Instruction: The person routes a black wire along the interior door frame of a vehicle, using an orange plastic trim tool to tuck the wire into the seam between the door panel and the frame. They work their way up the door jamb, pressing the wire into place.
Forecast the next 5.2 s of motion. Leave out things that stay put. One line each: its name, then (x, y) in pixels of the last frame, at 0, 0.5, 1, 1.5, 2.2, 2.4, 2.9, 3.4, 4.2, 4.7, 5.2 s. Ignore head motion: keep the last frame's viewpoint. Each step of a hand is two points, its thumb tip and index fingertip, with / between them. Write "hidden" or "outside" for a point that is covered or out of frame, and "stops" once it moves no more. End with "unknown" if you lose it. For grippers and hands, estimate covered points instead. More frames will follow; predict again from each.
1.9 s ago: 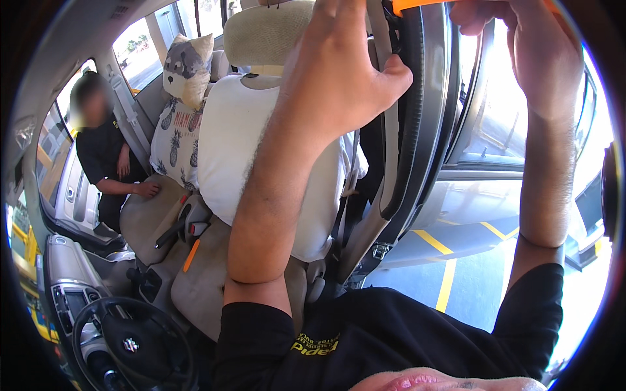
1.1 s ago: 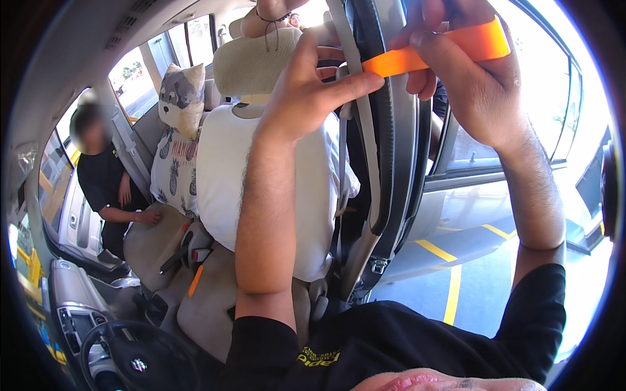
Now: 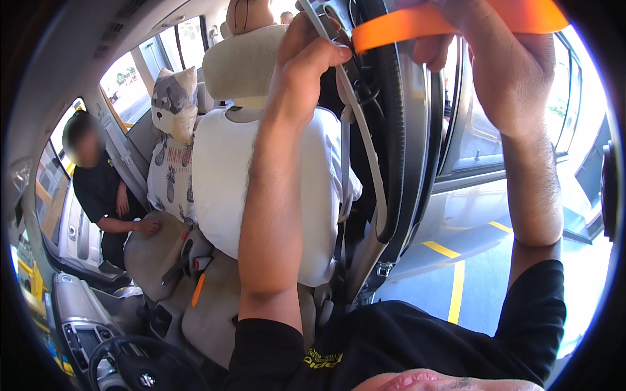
orange plastic trim tool: (442, 19) (469, 9) (394, 119) (409, 102) (401, 94) (393, 89) (411, 129) (412, 137) (499, 60) (480, 32) (576, 107)
grey plastic pillar trim panel: (360, 117) (367, 123) (367, 118) (368, 119) (374, 136) (373, 137) (377, 127) (372, 123) (370, 122) (369, 122) (373, 114)
left hand: (326, 44)/(333, 12) (343, 52)/(334, 24) (343, 40)/(339, 19) (347, 40)/(352, 25) (355, 32)/(349, 37) (349, 38)/(338, 41) (363, 43)/(352, 34) (365, 44)/(349, 33) (358, 43)/(347, 35) (354, 45)/(349, 37) (370, 43)/(355, 17)

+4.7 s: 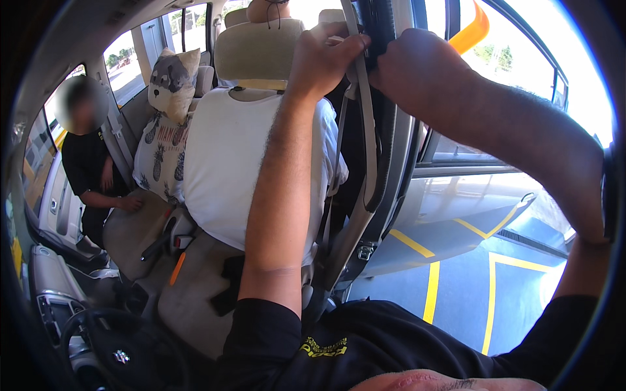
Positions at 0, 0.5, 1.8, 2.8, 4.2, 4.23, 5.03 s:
orange plastic trim tool: (464, 40) (534, 90) (420, 109) (444, 121) (435, 131) (436, 129) (444, 165)
grey plastic pillar trim panel: (368, 103) (373, 94) (355, 104) (364, 100) (387, 126) (387, 124) (380, 123)
left hand: (365, 40)/(360, 34) (378, 39)/(368, 19) (381, 55)/(365, 10) (394, 154)/(382, 125) (394, 155)/(378, 112) (393, 154)/(377, 110) (388, 143)/(375, 112)
right hand: (412, 83)/(402, 76) (457, 110)/(414, 83) (394, 111)/(429, 67) (410, 123)/(424, 81) (403, 114)/(422, 76) (405, 115)/(422, 76) (495, 158)/(472, 142)

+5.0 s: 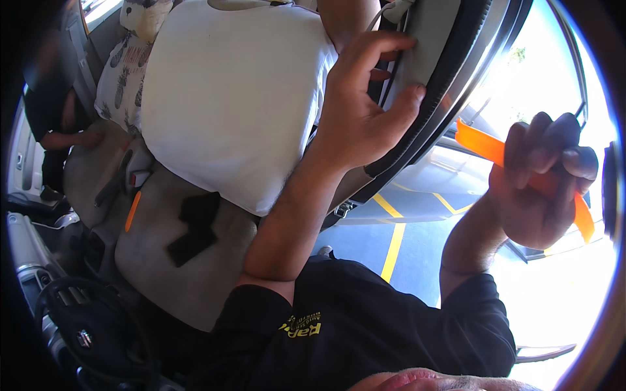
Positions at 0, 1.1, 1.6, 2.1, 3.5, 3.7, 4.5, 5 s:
orange plastic trim tool: (509, 158) (493, 142) (469, 178) (464, 213) (392, 160) (394, 156) (403, 160) (406, 162)
grey plastic pillar trim panel: (421, 59) (415, 44) (373, 79) (373, 79) (373, 79) (373, 79) (402, 16) (405, 11)
left hand: (416, 90)/(411, 42) (410, 107)/(419, 58) (333, 195)/(332, 184) (352, 233)/(361, 194) (320, 117)/(305, 98) outside unknown
right hand: (568, 183)/(567, 157) (458, 103)/(500, 61) (450, 132)/(509, 97) (453, 175)/(515, 156) (385, 132)/(424, 91) (388, 131)/(425, 89) (395, 131)/(433, 97) (400, 126)/(439, 96)

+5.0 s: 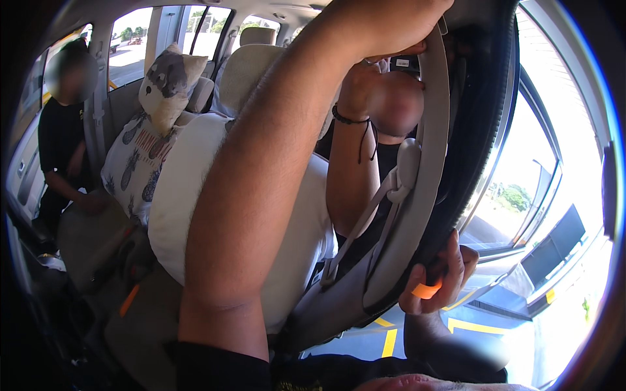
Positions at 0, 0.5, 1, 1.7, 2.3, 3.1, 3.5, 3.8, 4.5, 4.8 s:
grey plastic pillar trim panel: (431, 161) (436, 168) (441, 172) (432, 167) (437, 164) (430, 154) (436, 164) (438, 166) (440, 165) (424, 190)
left hand: outside/(427, 15) outside/(436, 24) (461, 13)/(456, 38) (476, 19)/(462, 31) (474, 29)/(459, 33) outside (470, 40)/(452, 4) (476, 51)/(461, 16) (435, 19)/outside (265, 180)/(253, 159)
right hand: (420, 261)/(452, 230) (423, 263)/(456, 234) (423, 262)/(454, 234) (416, 262)/(449, 232) (417, 263)/(450, 231) (412, 264)/(447, 229) (416, 261)/(451, 229) (419, 261)/(454, 230) (417, 259)/(453, 229) (422, 264)/(466, 233)

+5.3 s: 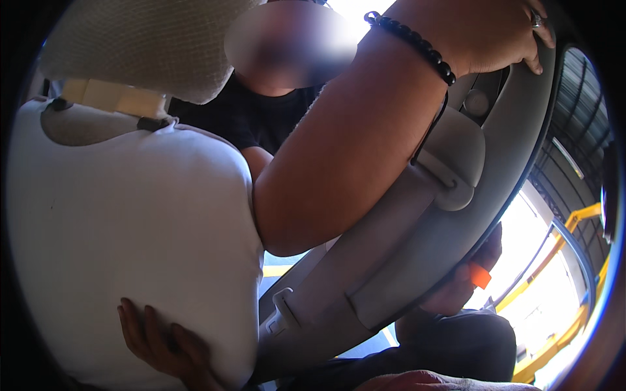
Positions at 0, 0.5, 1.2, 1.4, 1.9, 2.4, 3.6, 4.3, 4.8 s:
orange plastic trim tool: (477, 276) (476, 278) (448, 276) (446, 280) (441, 268) (445, 272) hidden hidden (563, 109)
grey plastic pillar trim panel: (487, 186) (487, 186) (457, 203) (468, 164) (477, 141) (424, 172) (415, 165) (398, 162) (404, 164)
left hand: (168, 326)/(141, 306) (162, 327)/(142, 308) (526, 140)/(516, 71) (533, 109)/(510, 55) (547, 99)/(537, 46) (519, 85)/(493, 27) (514, 91)/(504, 14) (499, 79)/(480, 48) (516, 99)/(495, 61)
right hand: (462, 287)/(486, 220) (464, 275)/(469, 219) (433, 262)/(464, 215) (430, 270)/(467, 214) (427, 265)/(469, 210) (428, 269)/(470, 212) (576, 97)/(584, 86) (563, 88)/(569, 73) (557, 113)/(566, 105)

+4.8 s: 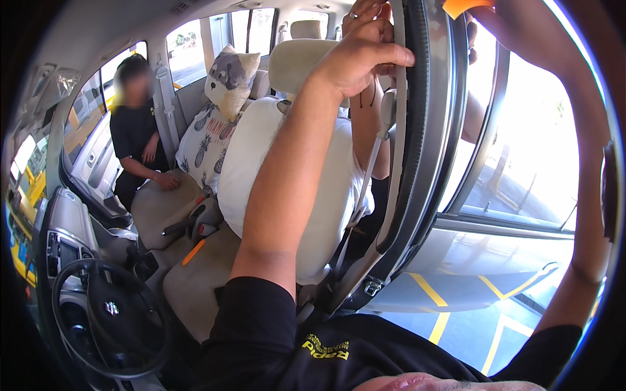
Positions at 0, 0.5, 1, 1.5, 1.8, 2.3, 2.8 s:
orange plastic trim tool: (468, 5) (476, 22) (501, 31) (575, 142) (406, 279) (358, 331) (346, 340)
grey plastic pillar trim panel: (399, 127) (402, 121) (410, 120) (379, 159) (379, 159) hidden hidden
left hand: (412, 55)/(417, 35) (398, 47)/(406, 41) (386, 18)/(400, 32) (287, 269)/(309, 222) (303, 313)/(310, 300) (353, 356)/(347, 343) (354, 372)/(348, 366)
right hand: (477, 15)/(446, 2) (489, 29)/(456, 14) (505, 47)/(476, 28) (501, 144)/(485, 130) (389, 266)/(377, 261) (355, 333)/(344, 333) (341, 343)/(328, 344)

